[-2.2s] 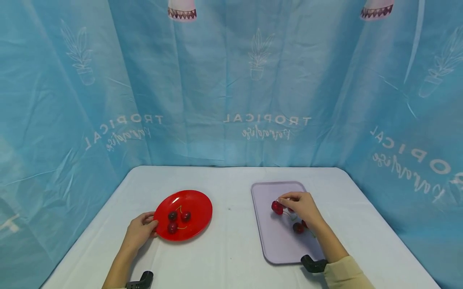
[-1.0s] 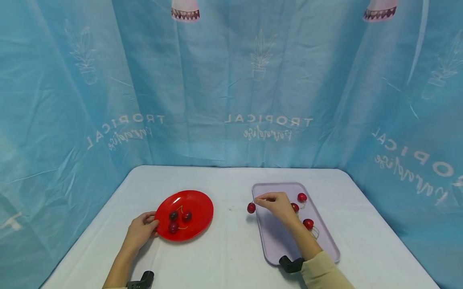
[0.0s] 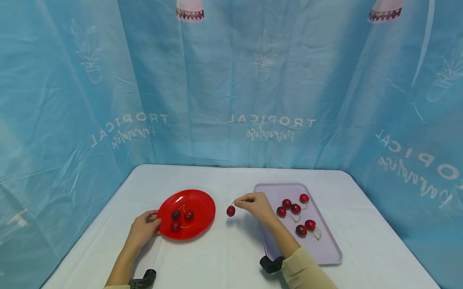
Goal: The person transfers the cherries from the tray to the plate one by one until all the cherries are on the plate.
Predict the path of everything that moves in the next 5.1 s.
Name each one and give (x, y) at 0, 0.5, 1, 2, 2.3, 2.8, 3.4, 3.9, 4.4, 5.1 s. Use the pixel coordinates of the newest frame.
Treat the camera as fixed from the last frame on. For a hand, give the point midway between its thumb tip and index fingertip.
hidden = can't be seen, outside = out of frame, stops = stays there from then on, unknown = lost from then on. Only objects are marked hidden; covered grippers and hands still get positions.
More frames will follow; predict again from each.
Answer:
dark red cherry with stem: (231, 211) (223, 212) (215, 214) (195, 221) (189, 222) (187, 227) stops
right hand: (236, 203) (228, 203) (220, 205) (199, 211) (194, 214) (192, 216) (205, 211) (215, 212) (225, 207) (237, 204)

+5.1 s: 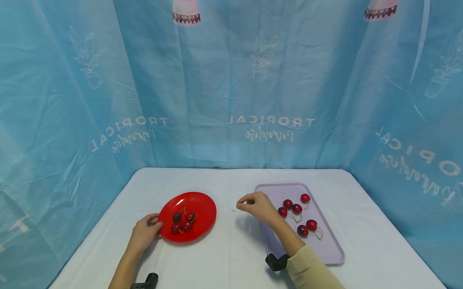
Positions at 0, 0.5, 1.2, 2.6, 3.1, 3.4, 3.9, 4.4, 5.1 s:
right hand: (238, 205) (245, 207) (259, 207) (289, 211) (295, 216) (297, 220) (297, 216) (297, 210) (289, 207)

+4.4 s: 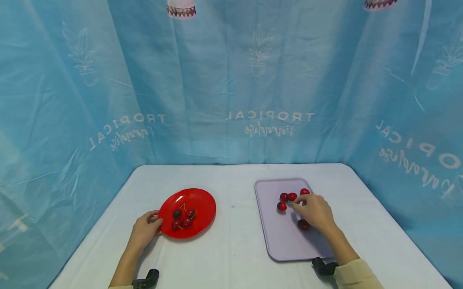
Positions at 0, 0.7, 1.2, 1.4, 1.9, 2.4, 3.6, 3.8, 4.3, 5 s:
pair of cherries with joined stems: (283, 201) (279, 199) (274, 199) (272, 199) (264, 198) (254, 198) (230, 202) (227, 204) (215, 207) (203, 212)
right hand: (296, 206) (288, 203) (283, 202) (280, 202) (273, 201) (262, 200) (237, 203) (234, 203) (222, 207) (210, 210)

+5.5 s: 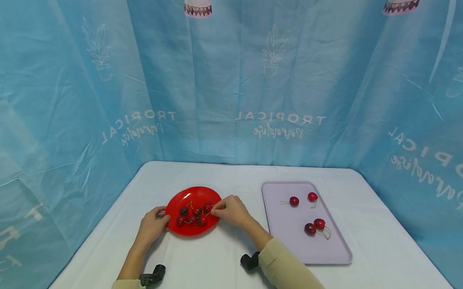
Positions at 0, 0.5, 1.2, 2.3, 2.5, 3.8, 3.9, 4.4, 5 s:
right hand: (213, 213) (215, 212) (221, 208) (241, 203) (245, 202) (276, 200) (278, 200) (283, 202) (282, 202)

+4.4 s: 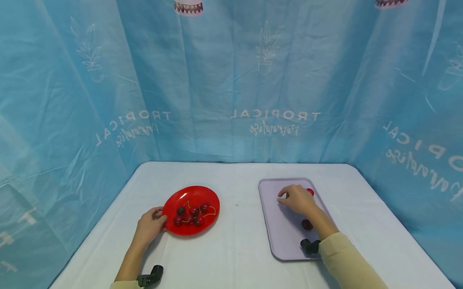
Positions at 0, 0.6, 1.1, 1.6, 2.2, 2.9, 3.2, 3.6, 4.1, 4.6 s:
dark red cherry with stem: hidden hidden (280, 198) (264, 194) (251, 196) (239, 196) (234, 196) (228, 195) (219, 197) (210, 202)
right hand: (280, 199) (279, 199) (274, 193) (265, 187) (255, 188) (244, 189) (240, 188) (235, 187) (227, 188) (221, 195)

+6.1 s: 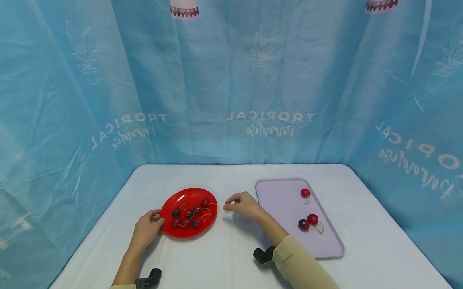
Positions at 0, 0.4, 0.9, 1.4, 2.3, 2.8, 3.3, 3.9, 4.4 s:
right hand: (225, 206) (232, 204) (241, 202) (246, 204) (266, 204) (274, 206) (287, 206) (300, 211) (315, 216)

